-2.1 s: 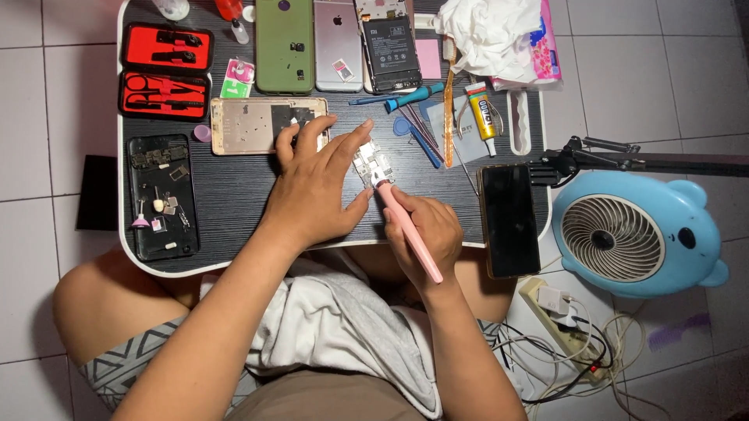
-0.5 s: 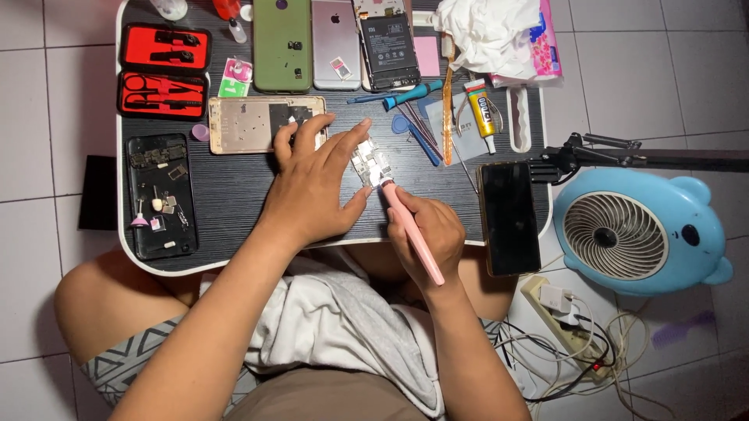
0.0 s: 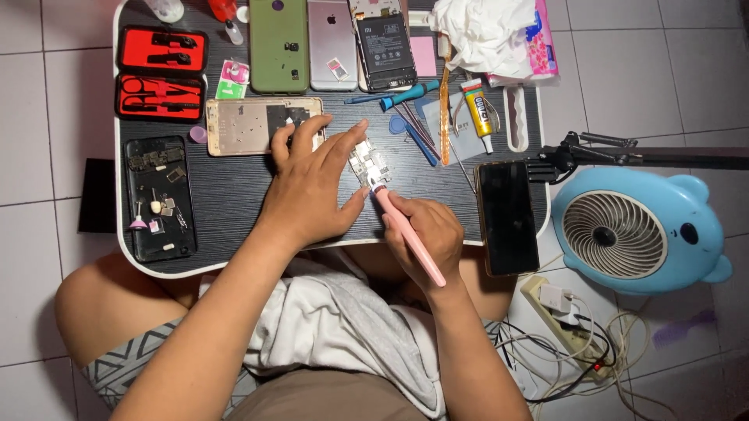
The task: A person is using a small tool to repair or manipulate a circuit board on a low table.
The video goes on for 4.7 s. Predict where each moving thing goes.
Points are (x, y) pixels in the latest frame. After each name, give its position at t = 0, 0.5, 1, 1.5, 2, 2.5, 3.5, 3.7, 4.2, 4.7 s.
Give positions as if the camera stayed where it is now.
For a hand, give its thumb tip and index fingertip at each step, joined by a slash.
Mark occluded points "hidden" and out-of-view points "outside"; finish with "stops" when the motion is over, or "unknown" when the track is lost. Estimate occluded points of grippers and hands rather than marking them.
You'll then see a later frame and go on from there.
pink pen-shaped rotary tool: (411, 235) (413, 234) (414, 236) (414, 234) (416, 238) (439, 231) (442, 208) (439, 212) stops
left hand: (361, 188)/(367, 121) (362, 189)/(368, 123) (359, 190)/(369, 123) (361, 189)/(369, 122) (360, 191)/(368, 123) (357, 193)/(369, 135) (426, 213)/(422, 203) (427, 213)/(422, 206) (424, 213)/(422, 207) (397, 203)/(394, 200)
right hand: (387, 218)/(392, 204) (390, 215)/(396, 201) (389, 218)/(394, 202) (390, 216)/(395, 200) (393, 220)/(398, 205) (397, 210)/(400, 195) (406, 186)/(414, 168) (400, 184)/(415, 172) (401, 183)/(414, 175) (396, 194)/(409, 178)

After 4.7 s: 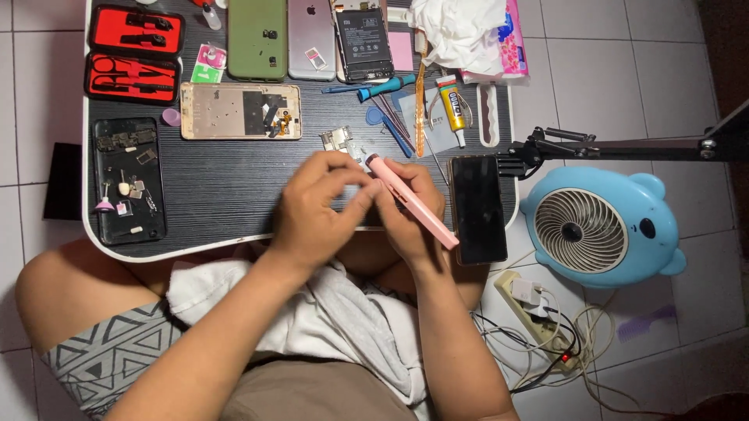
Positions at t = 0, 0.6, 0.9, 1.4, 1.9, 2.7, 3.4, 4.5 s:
left hand: (375, 187)/(372, 184) (340, 173)/(346, 139) (339, 175)/(343, 143) (337, 176)/(342, 145) (339, 177)/(345, 145) (340, 178)/(346, 146) (342, 178)/(347, 144) (344, 165)/(354, 136)
right hand: (374, 180)/(387, 165) (381, 194)/(378, 177) (381, 191)/(377, 176) (379, 190)/(377, 176) (382, 191)/(380, 176) (383, 191)/(380, 177) (384, 191)/(380, 177) (393, 183)/(386, 172)

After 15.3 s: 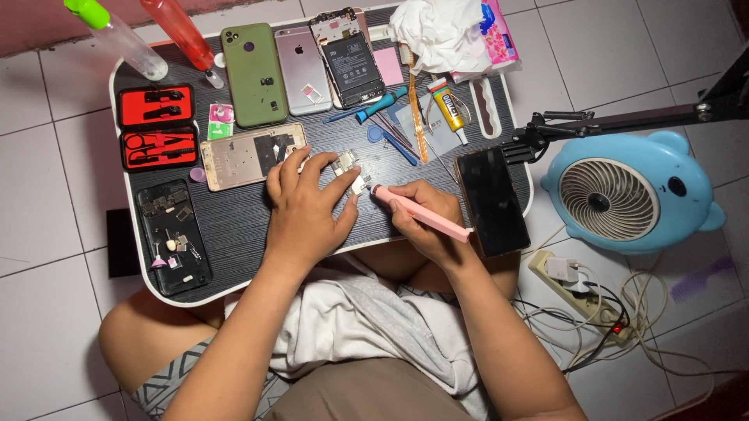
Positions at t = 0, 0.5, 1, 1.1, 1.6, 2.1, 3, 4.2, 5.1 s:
pink pen-shaped rotary tool: (421, 214) (421, 213) (417, 212) (416, 212) (416, 217) (408, 227) stops

